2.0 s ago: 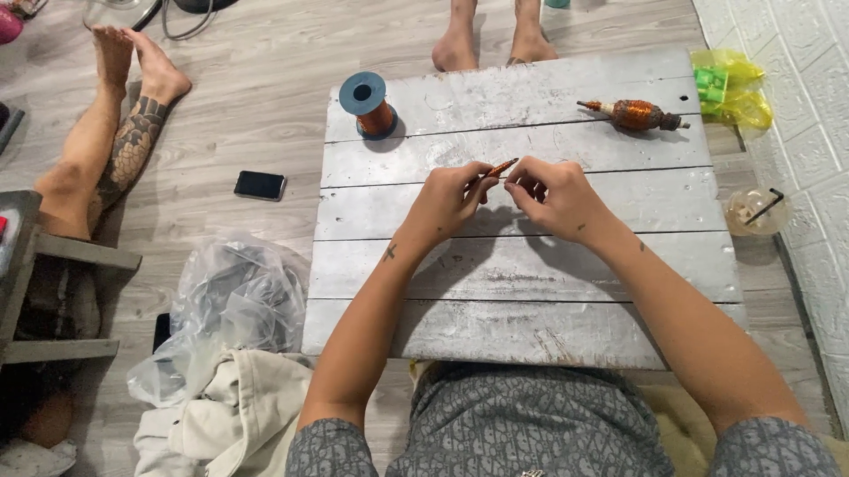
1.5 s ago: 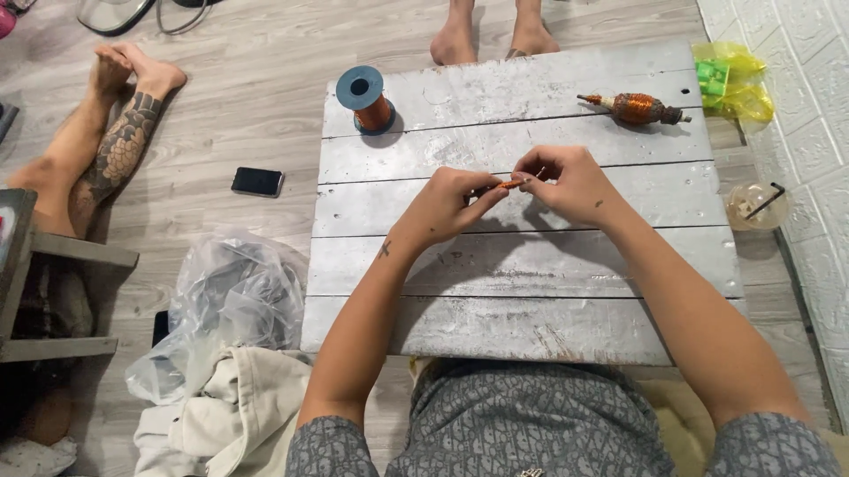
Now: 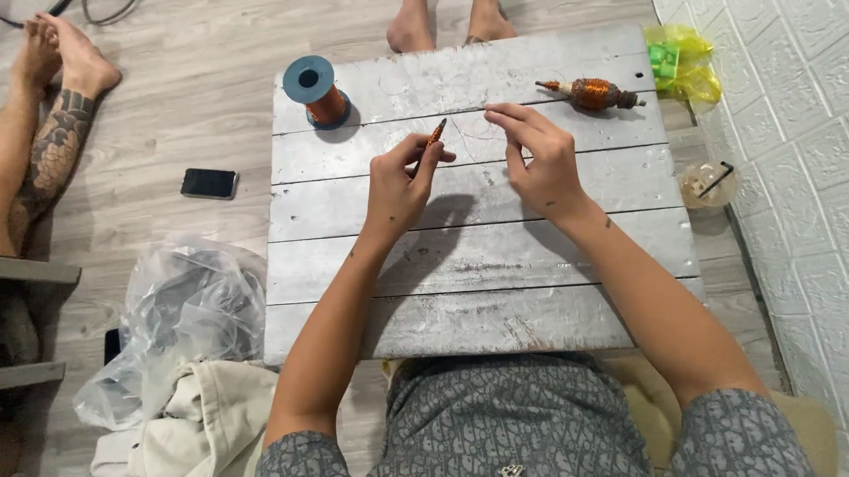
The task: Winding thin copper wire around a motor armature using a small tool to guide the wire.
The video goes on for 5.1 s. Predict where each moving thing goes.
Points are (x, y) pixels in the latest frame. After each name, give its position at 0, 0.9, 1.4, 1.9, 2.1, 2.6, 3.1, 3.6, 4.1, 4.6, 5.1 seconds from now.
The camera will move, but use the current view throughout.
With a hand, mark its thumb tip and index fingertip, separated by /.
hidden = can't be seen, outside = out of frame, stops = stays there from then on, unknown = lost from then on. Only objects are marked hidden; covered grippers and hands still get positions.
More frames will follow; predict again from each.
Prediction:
slim rod wrapped in copper wire: (430, 142) (439, 145) (449, 158) (442, 156) (441, 156) (437, 160) (432, 153) (445, 160) (435, 149) (450, 161) (448, 158)
thin copper wire strand: (474, 134) (470, 147) (468, 164) (463, 165) (468, 164) (461, 165) (469, 148) (481, 158) (470, 158) (468, 167) (481, 160)
left hand: (438, 143)/(445, 147) (450, 151)/(455, 153) (458, 162)/(459, 158) (445, 159)/(440, 158) (444, 159)/(432, 159) (445, 161)/(438, 161) (440, 159)/(439, 164) (455, 168)/(451, 167) (445, 155)/(447, 154) (459, 168)/(463, 159) (465, 164)/(473, 164)
right hand: (509, 128)/(482, 113) (482, 156)/(483, 152) (478, 160)/(481, 164) (484, 165)/(481, 168) (487, 167)/(480, 167) (477, 192)/(468, 180) (491, 151)/(483, 147) (498, 144)/(498, 143) (481, 169)/(485, 158) (472, 173)/(477, 169) (487, 147)/(495, 153)

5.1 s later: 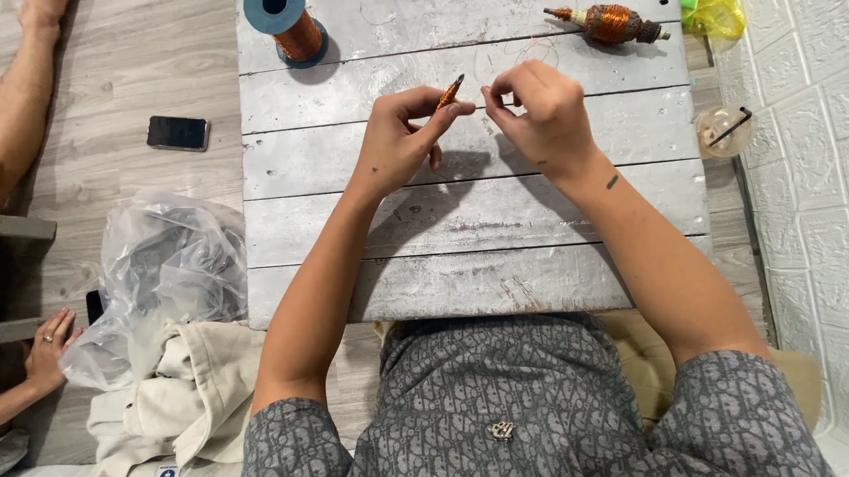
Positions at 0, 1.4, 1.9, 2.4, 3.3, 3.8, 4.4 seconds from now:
slim rod wrapped in copper wire: (443, 102) (441, 103) (436, 99) (403, 88) (421, 93) (428, 91) (428, 81)
thin copper wire strand: (480, 105) (469, 105) (465, 104) (463, 75) (469, 90) (478, 71) (486, 39)
left hand: (463, 109)/(472, 109) (458, 109)/(463, 108) (455, 99)/(464, 98) (418, 74)/(429, 79) (438, 91)/(442, 91) (441, 90)/(450, 92) (436, 77)/(448, 94)
right hand: (488, 89)/(497, 96) (479, 101)/(478, 99) (470, 107)/(474, 106) (493, 80)/(497, 86) (488, 74)/(498, 78) (504, 52)/(507, 61) (528, 37)/(521, 29)

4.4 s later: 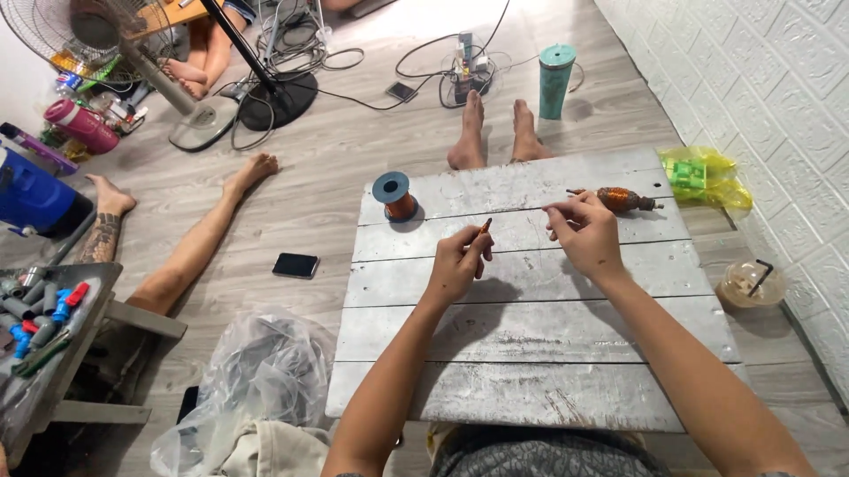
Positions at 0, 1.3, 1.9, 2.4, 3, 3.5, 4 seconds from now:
slim rod wrapped in copper wire: (479, 236) (497, 273) (483, 245) (494, 275) (480, 248) (487, 266) (493, 268)
thin copper wire strand: (520, 212) (509, 259) (497, 252) (501, 271) (494, 253) (497, 268) (503, 268)
left hand: (485, 234)/(493, 245) (502, 275)/(498, 275) (487, 249)/(490, 256) (494, 279)/(494, 279) (486, 248)/(489, 259) (488, 271)/(487, 272) (492, 273)/(497, 277)
right hand: (550, 212)/(544, 206) (511, 253)/(513, 249) (504, 262)/(510, 258) (508, 271)/(510, 269) (503, 259)/(508, 258) (502, 268)/(507, 267) (508, 265)/(511, 265)

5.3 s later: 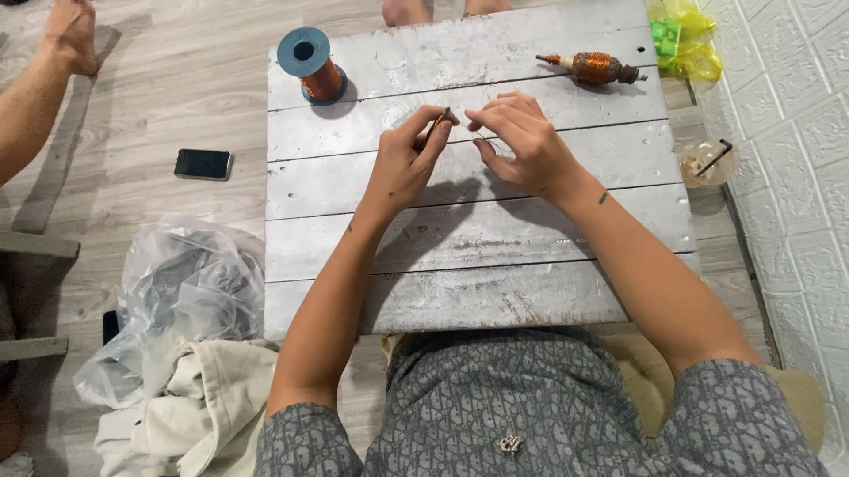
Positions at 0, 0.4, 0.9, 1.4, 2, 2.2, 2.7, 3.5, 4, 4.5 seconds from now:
slim rod wrapped in copper wire: (431, 129) (428, 129) (433, 132) (427, 138) (426, 138) (437, 140) (412, 127) stops
thin copper wire strand: (466, 133) (466, 129) (466, 138) (465, 140) (469, 133) (471, 124) (484, 93) (483, 102) (475, 118) (467, 120)
left hand: (448, 122)/(458, 123) (445, 120)/(455, 117) (450, 130)/(448, 135) (452, 129)/(455, 133) (451, 135)/(453, 137) (457, 142)/(453, 139) (426, 125)/(426, 126) (432, 136)/(435, 135) stops
right hand: (472, 135)/(465, 114) (475, 131)/(470, 111) (481, 126)/(478, 127) (479, 128)/(473, 129) (504, 101)/(482, 71) (490, 125)/(477, 104) (540, 68)/(533, 70) (536, 78)/(529, 76) (515, 116)/(490, 99) (482, 144)/(487, 74)

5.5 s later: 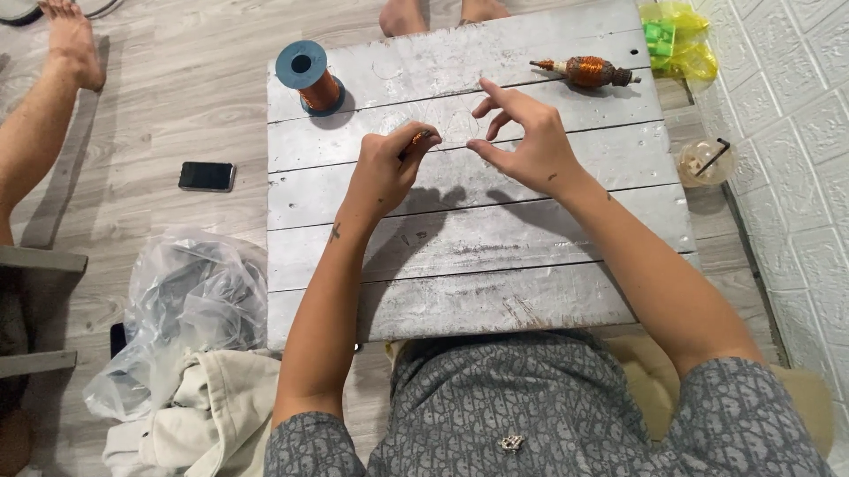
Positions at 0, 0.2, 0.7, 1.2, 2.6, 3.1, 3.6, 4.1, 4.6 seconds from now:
slim rod wrapped in copper wire: (414, 140) (415, 140) (420, 141) (424, 147) (426, 150) stops
thin copper wire strand: (455, 140) (456, 140) (450, 151) (455, 153) (466, 157) (470, 162) (466, 162) (466, 156) (469, 162)
left hand: (434, 144)/(436, 143) (434, 144)/(436, 143) (442, 144)/(442, 143) (447, 153)/(444, 154) (444, 160)/(447, 164) (453, 159)/(461, 162) (452, 157)/(452, 158) (447, 164)/(455, 164) (458, 156)/(463, 164)
right hand: (472, 146)/(474, 80) (474, 144)/(469, 90) (469, 157)/(454, 125) (468, 148)/(461, 141) (474, 150)/(471, 142) (471, 142)/(489, 162) (474, 163)/(492, 176) (475, 156)/(482, 147) (476, 140)/(482, 162)

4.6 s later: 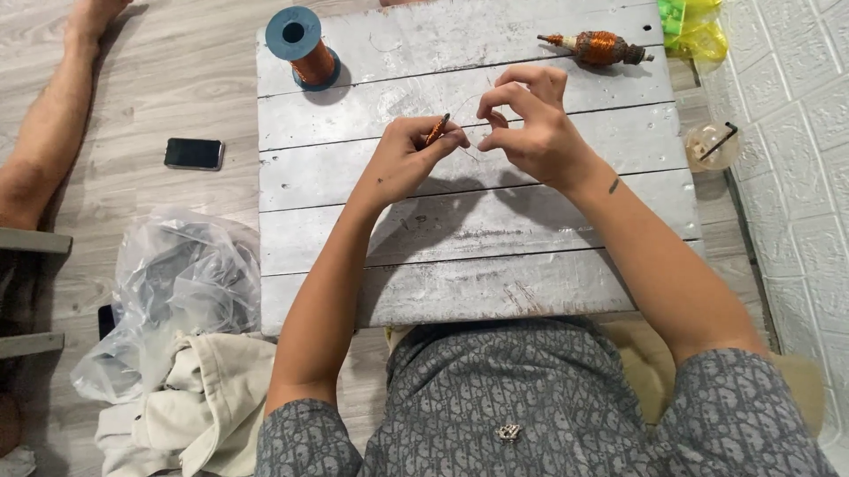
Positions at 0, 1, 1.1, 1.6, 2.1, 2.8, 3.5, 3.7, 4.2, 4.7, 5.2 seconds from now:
slim rod wrapped in copper wire: (434, 135) (405, 118) (389, 111) (288, 111) (182, 107) (160, 101) (331, 113) (334, 122) (319, 129) (288, 125) (361, 122)
thin copper wire strand: (472, 146) (451, 123) (449, 113) (403, 79) (452, 25) (431, 59) (409, 93) (410, 113) (396, 116) (381, 106) hidden
left hand: (460, 139)/(465, 148) (433, 101)/(444, 108) (417, 92)/(430, 98) (288, 65)/(304, 69) (148, 45)/(168, 50) (163, 31)/(174, 35) (353, 73)/(366, 86) (336, 71)/(360, 92) (310, 68)/(311, 112) (259, 70)/(267, 113) (386, 106)/(377, 132)
right hand: (480, 122)/(486, 146) (465, 127)/(458, 126) (475, 116)/(466, 122) (514, 93)/(510, 103) outside/(737, 0) (712, 23)/outside (449, 88)/(438, 114) (460, 120)/(453, 145) (478, 141)/(470, 157) (493, 128)/(480, 136) (501, 140)/(490, 65)

